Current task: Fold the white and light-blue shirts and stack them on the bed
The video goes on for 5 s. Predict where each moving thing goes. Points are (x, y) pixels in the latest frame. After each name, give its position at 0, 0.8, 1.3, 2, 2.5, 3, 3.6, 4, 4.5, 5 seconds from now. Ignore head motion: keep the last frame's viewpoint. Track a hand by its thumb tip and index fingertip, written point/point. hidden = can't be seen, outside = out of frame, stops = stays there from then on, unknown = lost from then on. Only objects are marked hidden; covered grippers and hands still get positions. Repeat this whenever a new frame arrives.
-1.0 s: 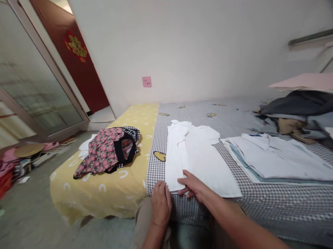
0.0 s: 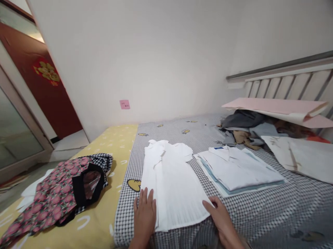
white blouse with collar ties: (170, 181) (166, 176) (165, 173) (164, 177) (164, 180) (164, 181) (164, 181) (163, 180) stops
right hand: (202, 200)/(207, 202) (191, 170)/(190, 172) (173, 150)/(175, 149) (177, 164)/(175, 160) outside/(166, 246) (192, 223)/(186, 205) (190, 206)/(189, 206) (181, 213)/(179, 216) (178, 217)/(175, 202) (174, 222)/(174, 224)

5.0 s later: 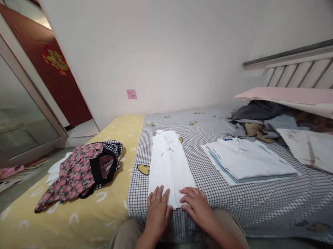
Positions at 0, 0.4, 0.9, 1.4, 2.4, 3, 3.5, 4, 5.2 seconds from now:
white blouse with collar ties: (169, 166) (171, 167) (171, 167) (169, 169) (171, 168) (170, 185) (171, 190) (170, 180) (171, 177)
left hand: (165, 204)/(169, 190) (155, 174)/(156, 163) (166, 174)/(166, 166) outside/(178, 221) (155, 192)/(164, 184) (158, 222)/(162, 221) (163, 199)/(165, 196) (158, 167)/(158, 168) (168, 178)/(169, 168)
right hand: (182, 202)/(182, 204) (184, 162)/(184, 154) (173, 171)/(173, 163) (184, 230)/(172, 212) (186, 185)/(180, 178) (189, 217)/(188, 218) (188, 199)/(184, 194) (181, 169)/(179, 168) (171, 179)/(166, 170)

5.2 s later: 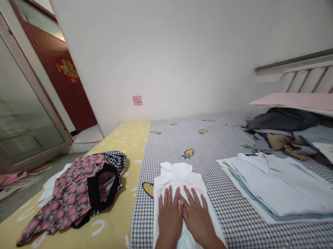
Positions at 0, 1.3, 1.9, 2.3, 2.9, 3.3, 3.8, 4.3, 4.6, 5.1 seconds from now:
white blouse with collar ties: (182, 202) (187, 209) (185, 204) (185, 211) (182, 212) (180, 214) (180, 213) (180, 213) (180, 214) (179, 210)
left hand: (179, 202)/(179, 188) (182, 202)/(179, 190) (185, 202)/(178, 188) (182, 204)/(178, 193) (175, 185)/(168, 171) (161, 173)/(162, 175) (153, 174)/(157, 177) unknown
right hand: (183, 205)/(176, 191) (206, 208)/(193, 198) (174, 176)/(175, 169) (182, 204)/(172, 199) (183, 204)/(174, 195) (184, 186)/(181, 180) (183, 187)/(182, 190) (186, 191)/(185, 193) (187, 192)/(185, 194) (190, 191)/(189, 192)

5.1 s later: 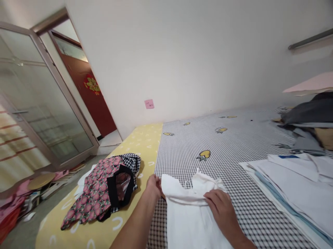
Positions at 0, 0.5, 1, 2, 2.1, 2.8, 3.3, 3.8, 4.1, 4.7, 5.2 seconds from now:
white blouse with collar ties: (194, 216) (195, 216) (202, 208) (198, 211) (199, 211) (200, 219) (203, 226) (201, 235) (203, 235) (193, 219) (196, 217)
left hand: (164, 169)/(164, 177) (171, 176)/(172, 166) (195, 175)/(193, 175) (187, 178)/(187, 179) (180, 172)/(183, 170) (185, 200)/(186, 188) (183, 218)/(188, 197) (184, 210)/(192, 199) (182, 222)/(185, 215) (159, 184)/(164, 175) (167, 195)/(165, 200)
right hand: (206, 196)/(204, 197) (209, 191)/(207, 184) (226, 189)/(222, 187) (215, 168)/(219, 172) (221, 170)/(224, 170) (212, 192)/(207, 183) (217, 208)/(217, 202) outside (238, 223)/(238, 228) (201, 179)/(191, 169) (216, 191)/(217, 184)

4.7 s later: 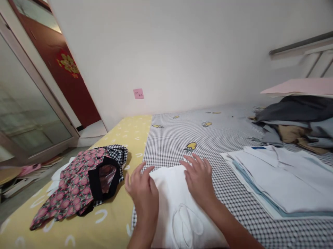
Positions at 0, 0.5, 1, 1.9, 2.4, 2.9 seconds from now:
white blouse with collar ties: (180, 206) (181, 204) (183, 205) stops
left hand: (147, 176)/(152, 167) (155, 186)/(152, 191) (163, 191)/(156, 192) unknown
right hand: (188, 170)/(179, 160) (200, 180)/(201, 174) (202, 183)/(202, 179) (211, 177)/(204, 175) (204, 176)/(210, 183) (191, 199)/(192, 208)

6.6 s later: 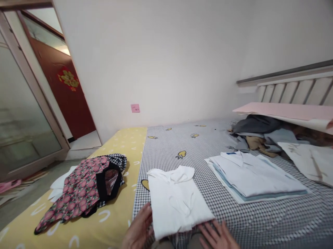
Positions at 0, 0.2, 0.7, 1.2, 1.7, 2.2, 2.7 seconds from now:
white blouse with collar ties: (176, 198) (174, 196) (177, 201) (177, 199) (178, 203) (174, 205) (174, 202)
left hand: (151, 206)/(151, 203) (161, 214)/(157, 209) (142, 210)/(141, 202) (164, 201)/(166, 191) (166, 201)/(166, 192) (162, 194)/(163, 190) unknown
right hand: (221, 220)/(207, 216) (206, 204)/(200, 202) (210, 205)/(206, 197) (168, 169)/(168, 176) (170, 185)/(165, 185) (181, 193)/(179, 194) (182, 193)/(180, 194)

